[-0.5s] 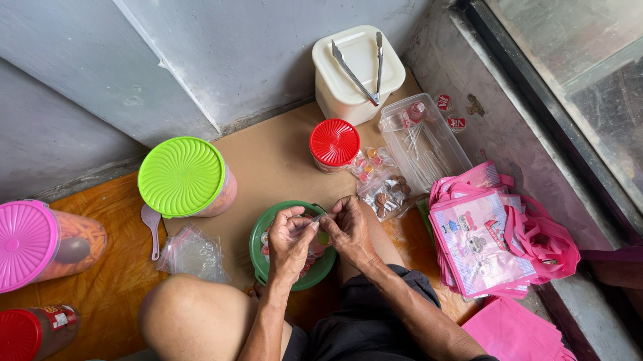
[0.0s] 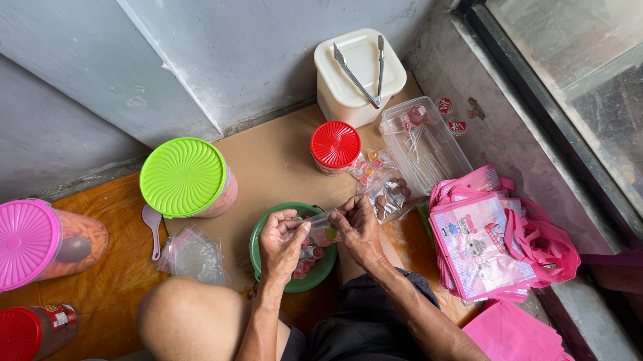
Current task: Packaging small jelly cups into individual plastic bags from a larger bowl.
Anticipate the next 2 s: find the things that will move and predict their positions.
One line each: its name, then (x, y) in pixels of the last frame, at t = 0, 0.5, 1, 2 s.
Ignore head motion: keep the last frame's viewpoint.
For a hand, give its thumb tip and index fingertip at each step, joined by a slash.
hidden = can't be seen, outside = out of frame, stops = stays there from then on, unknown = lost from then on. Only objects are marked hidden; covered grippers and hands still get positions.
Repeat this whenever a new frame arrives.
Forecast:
small clear plastic bag with jelly cups: (320, 232) (323, 231) (323, 244) (371, 158)
left hand: (309, 226)/(297, 212) (306, 224)/(295, 208) (316, 221)/(321, 241) (303, 216)/(308, 221)
right hand: (334, 213)/(343, 208) (335, 210)/(348, 209) (324, 221)/(328, 215) (388, 180)/(390, 179)

